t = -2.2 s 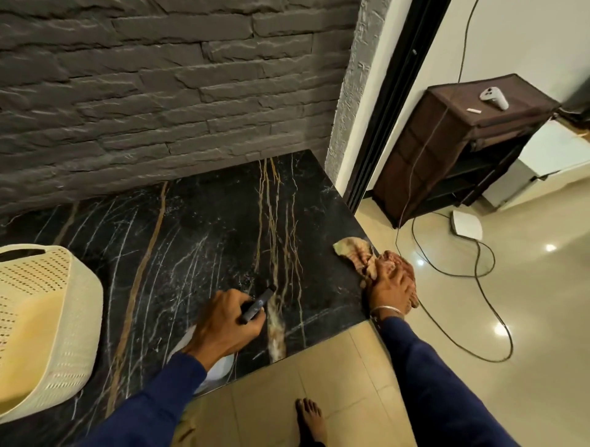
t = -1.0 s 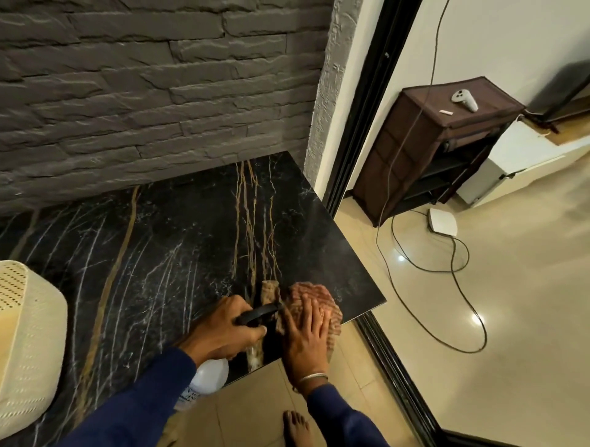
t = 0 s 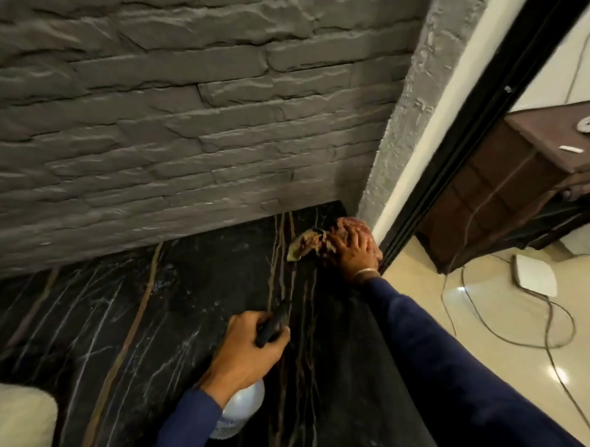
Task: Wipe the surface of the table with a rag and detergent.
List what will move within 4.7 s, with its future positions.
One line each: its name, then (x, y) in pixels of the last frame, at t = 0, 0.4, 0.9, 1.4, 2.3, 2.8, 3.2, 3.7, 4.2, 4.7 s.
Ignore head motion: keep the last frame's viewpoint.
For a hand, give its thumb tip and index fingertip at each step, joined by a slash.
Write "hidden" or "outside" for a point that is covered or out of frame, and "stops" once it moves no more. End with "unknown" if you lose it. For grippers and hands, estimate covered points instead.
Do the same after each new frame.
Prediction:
red checked cleaning rag: (341, 240) (339, 302) (251, 442) outside outside outside (314, 386) (148, 387) (277, 257) (147, 292)
white spray bottle with black trigger: (242, 392) outside outside outside outside outside outside outside outside outside
left hand: (288, 328)/(270, 346) (232, 370)/(212, 389) outside outside outside outside outside outside (95, 398)/(77, 430) (91, 346)/(72, 377)
right hand: (324, 253)/(334, 231) (319, 332)/(324, 295) outside/(226, 441) outside outside outside (287, 398)/(310, 365) (117, 444)/(125, 397) (259, 264)/(279, 245) (137, 328)/(130, 296)

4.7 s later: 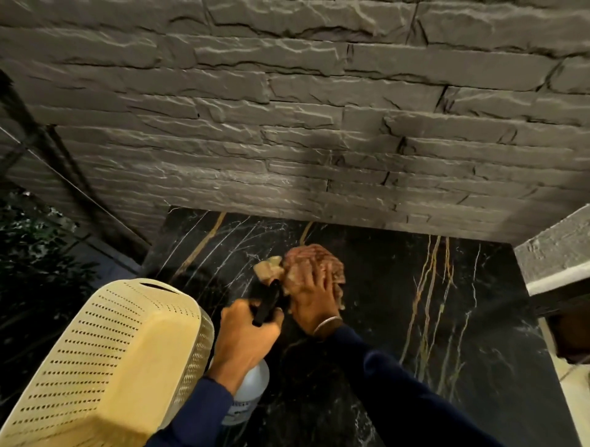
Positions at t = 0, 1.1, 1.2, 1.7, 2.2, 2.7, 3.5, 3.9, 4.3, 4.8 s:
red checked cleaning rag: (307, 269) (449, 271) (468, 284) (477, 297) (474, 292) (467, 299) stops
white spray bottle with black trigger: (247, 378) (295, 344) (315, 335) (369, 284) (382, 276) (378, 276) (372, 275) stops
cream perforated plastic basket: (118, 373) (118, 373) (118, 373) (118, 373) (118, 373) (118, 373) (172, 347) (305, 333) (466, 408) (464, 423)
left hand: (280, 308)/(268, 332) (323, 280)/(317, 292) (336, 280)/(333, 289) (379, 248)/(376, 248) (397, 251)/(389, 235) (209, 295)/(207, 265) outside (199, 403)/(208, 408) outside (463, 444)/(432, 440)
right hand: (289, 297)/(289, 266) (420, 279)/(436, 257) (440, 291)/(450, 270) (446, 292)/(456, 274) (437, 292)/(453, 275) (348, 227)/(356, 213) (200, 284)/(206, 280) (410, 352)/(416, 333) outside outside

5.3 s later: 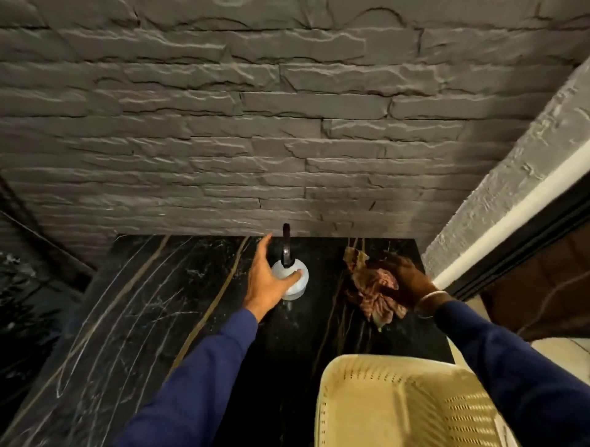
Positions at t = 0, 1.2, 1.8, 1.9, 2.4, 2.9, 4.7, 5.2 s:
red checked cleaning rag: (373, 289) (326, 281) (294, 294) (296, 294) (190, 262) (141, 297) (103, 255) (72, 339)
white spray bottle with black trigger: (290, 276) (180, 375) (114, 425) (123, 424) (98, 399) (46, 405) (24, 378) outside
left hand: (302, 274)/(274, 237) (182, 300)/(192, 310) (109, 332)/(129, 365) (120, 336)/(137, 366) (96, 307)/(117, 342) (68, 309)/(77, 341) (25, 295)/(36, 329) (4, 320)/(13, 359)
right hand: (377, 290)/(373, 263) (297, 275)/(321, 261) (270, 292)/(290, 275) (271, 294)/(290, 276) (164, 267)/(183, 252) (122, 318)/(128, 290) (88, 270)/(90, 251) (27, 395)/(38, 350)

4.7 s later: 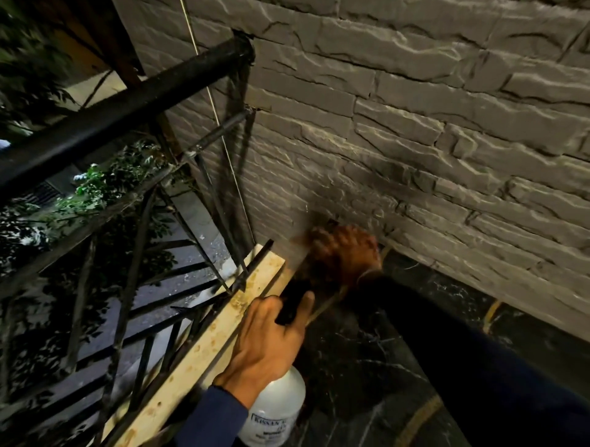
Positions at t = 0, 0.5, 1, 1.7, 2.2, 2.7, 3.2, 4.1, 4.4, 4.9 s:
red checked cleaning rag: (339, 251) (320, 363) outside outside outside outside outside outside outside outside
white spray bottle with black trigger: (274, 396) outside outside outside outside outside outside outside outside outside
left hand: (310, 295)/(289, 330) (313, 340)/(285, 379) outside outside outside outside outside outside outside outside
right hand: (316, 260)/(318, 235) (263, 412)/(272, 347) (471, 414)/(475, 433) outside outside outside outside outside outside outside

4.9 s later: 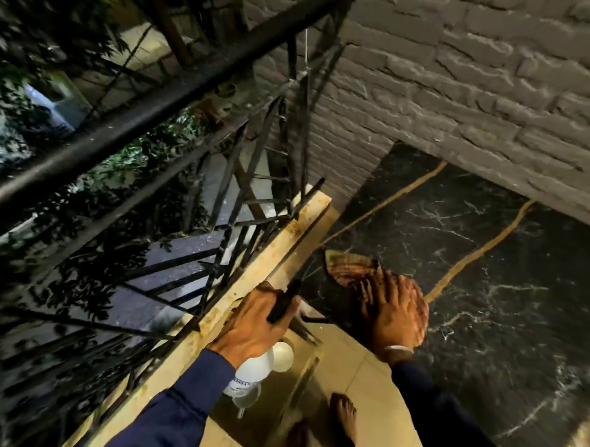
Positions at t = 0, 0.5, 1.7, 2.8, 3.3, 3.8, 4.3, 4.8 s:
red checked cleaning rag: (383, 290) (328, 272) (406, 177) (373, 233) (393, 262) (418, 298) (443, 281) (476, 256)
white spray bottle with black trigger: (251, 364) (258, 357) (326, 295) (362, 267) (382, 264) (406, 260) (416, 276) (427, 281)
left hand: (301, 296)/(283, 307) (295, 287)/(278, 313) (350, 239)/(334, 261) (380, 223)/(369, 235) unknown
right hand: (366, 299)/(380, 281) (300, 298)/(298, 273) (389, 186)/(396, 166) (357, 248)/(355, 224) unknown

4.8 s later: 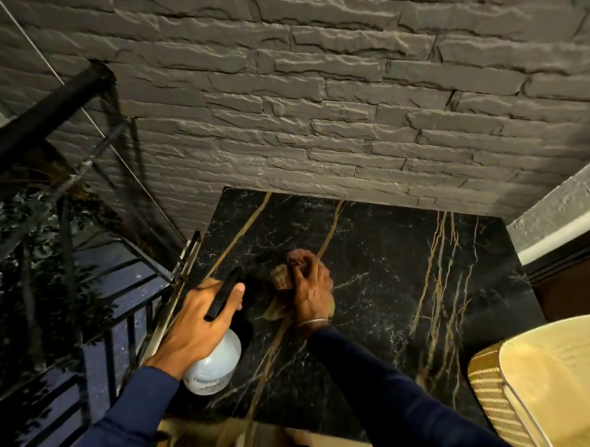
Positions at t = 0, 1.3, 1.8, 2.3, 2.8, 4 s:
red checked cleaning rag: (297, 279) (429, 301) outside outside (585, 404) outside
white spray bottle with black trigger: (213, 357) (336, 344) outside outside (556, 404) (542, 403)
cream perforated plastic basket: (539, 385) (539, 385) (539, 385) (539, 385) (539, 385) (565, 396)
left hand: (238, 286)/(238, 308) (374, 278)/(372, 276) outside outside outside/(579, 377) (531, 401)/(548, 368)
right hand: (285, 289)/(290, 263) (417, 297)/(412, 267) outside (589, 381)/(583, 357) (545, 380)/(545, 345) outside

